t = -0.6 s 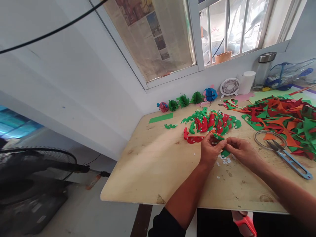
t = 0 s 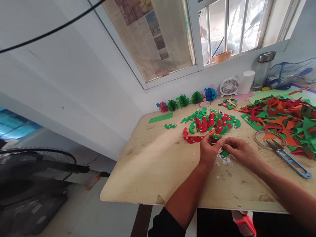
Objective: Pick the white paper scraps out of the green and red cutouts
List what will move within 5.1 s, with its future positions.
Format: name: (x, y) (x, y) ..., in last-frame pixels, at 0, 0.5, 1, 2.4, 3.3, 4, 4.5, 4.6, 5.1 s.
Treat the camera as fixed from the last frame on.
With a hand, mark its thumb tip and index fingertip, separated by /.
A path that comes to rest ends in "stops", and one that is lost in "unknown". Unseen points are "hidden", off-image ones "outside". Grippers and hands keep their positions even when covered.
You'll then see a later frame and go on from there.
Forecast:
green paper cutout with white dots: (221, 143) (221, 144) (221, 143) (225, 140) (227, 137) (230, 136) (226, 133) (225, 134) (226, 138)
left hand: (226, 139)/(220, 139) (221, 138)/(219, 140) (219, 135)/(220, 139) (223, 138)/(221, 139) (235, 146)/(233, 150) (235, 147)/(230, 142) (229, 143)/(224, 137) (228, 142)/(224, 137) (229, 146)/(228, 141)
right hand: (221, 145)/(222, 150) (221, 146)/(225, 152) (222, 146)/(223, 150) (224, 140)/(226, 145) (228, 137)/(229, 142) (231, 134)/(231, 139) (231, 134)/(228, 139) (228, 136)/(227, 142) (227, 137)/(230, 145)

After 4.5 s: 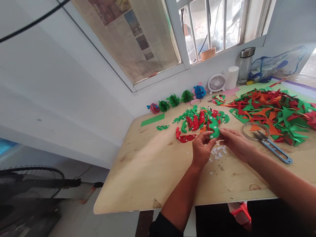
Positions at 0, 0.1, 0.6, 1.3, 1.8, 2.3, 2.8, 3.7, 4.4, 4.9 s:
green paper cutout with white dots: (215, 130) (214, 130) (216, 134) (215, 133) (215, 132) (213, 134) (210, 137) (208, 139) (209, 138) (210, 136)
left hand: (218, 139)/(214, 133) (217, 138)/(214, 133) (219, 142)/(218, 137) (218, 141)/(217, 135) (217, 139)/(215, 136) (211, 135)/(207, 131) (209, 134)/(206, 134) (201, 131)/(202, 133) (204, 132)/(202, 129) (208, 135)/(205, 132)
right hand: (219, 130)/(217, 135) (217, 132)/(217, 138) (216, 133)/(220, 141) (216, 134)/(220, 140) (215, 134)/(219, 140) (214, 137)/(218, 141) (211, 141)/(214, 145) (212, 145)/(214, 149) (212, 142)/(215, 147) (212, 138)/(217, 145)

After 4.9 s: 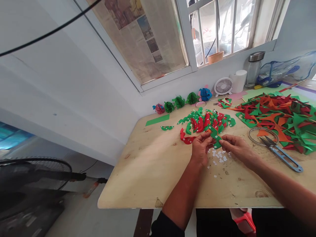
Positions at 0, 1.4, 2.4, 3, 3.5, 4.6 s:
left hand: (214, 138)/(210, 134) (218, 141)/(221, 141) (216, 141)/(218, 141) (216, 140)/(218, 140) (214, 140)/(216, 140) (213, 140)/(213, 140)

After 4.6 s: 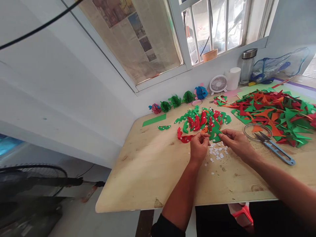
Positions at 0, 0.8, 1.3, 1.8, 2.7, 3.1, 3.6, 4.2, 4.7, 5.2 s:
left hand: (210, 138)/(210, 138) (216, 138)/(214, 137) (215, 139)/(217, 138) (215, 140)/(218, 139) (212, 140)/(215, 138) (214, 140)/(216, 140) (214, 140)/(216, 142) (214, 141)/(215, 142) (213, 140)/(215, 141) (209, 137)/(210, 138)

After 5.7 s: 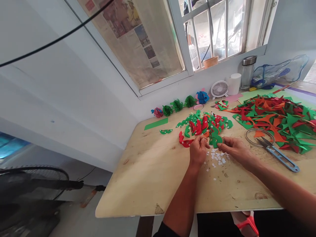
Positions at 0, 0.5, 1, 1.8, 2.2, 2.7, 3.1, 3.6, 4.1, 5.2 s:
green paper cutout with white dots: (215, 139) (214, 141) (212, 141) (220, 147) (221, 147) (220, 149) stops
left hand: (204, 139)/(208, 141) (204, 136)/(207, 136) (211, 139)/(209, 135) (222, 146)/(217, 144) (219, 146)/(217, 144) (216, 143)/(218, 141) (216, 143)/(217, 144) stops
right hand: (217, 145)/(220, 150) (215, 148)/(219, 153) (213, 151)/(220, 154) (218, 142)/(218, 145) (218, 142)/(216, 144) (219, 145)/(217, 147) stops

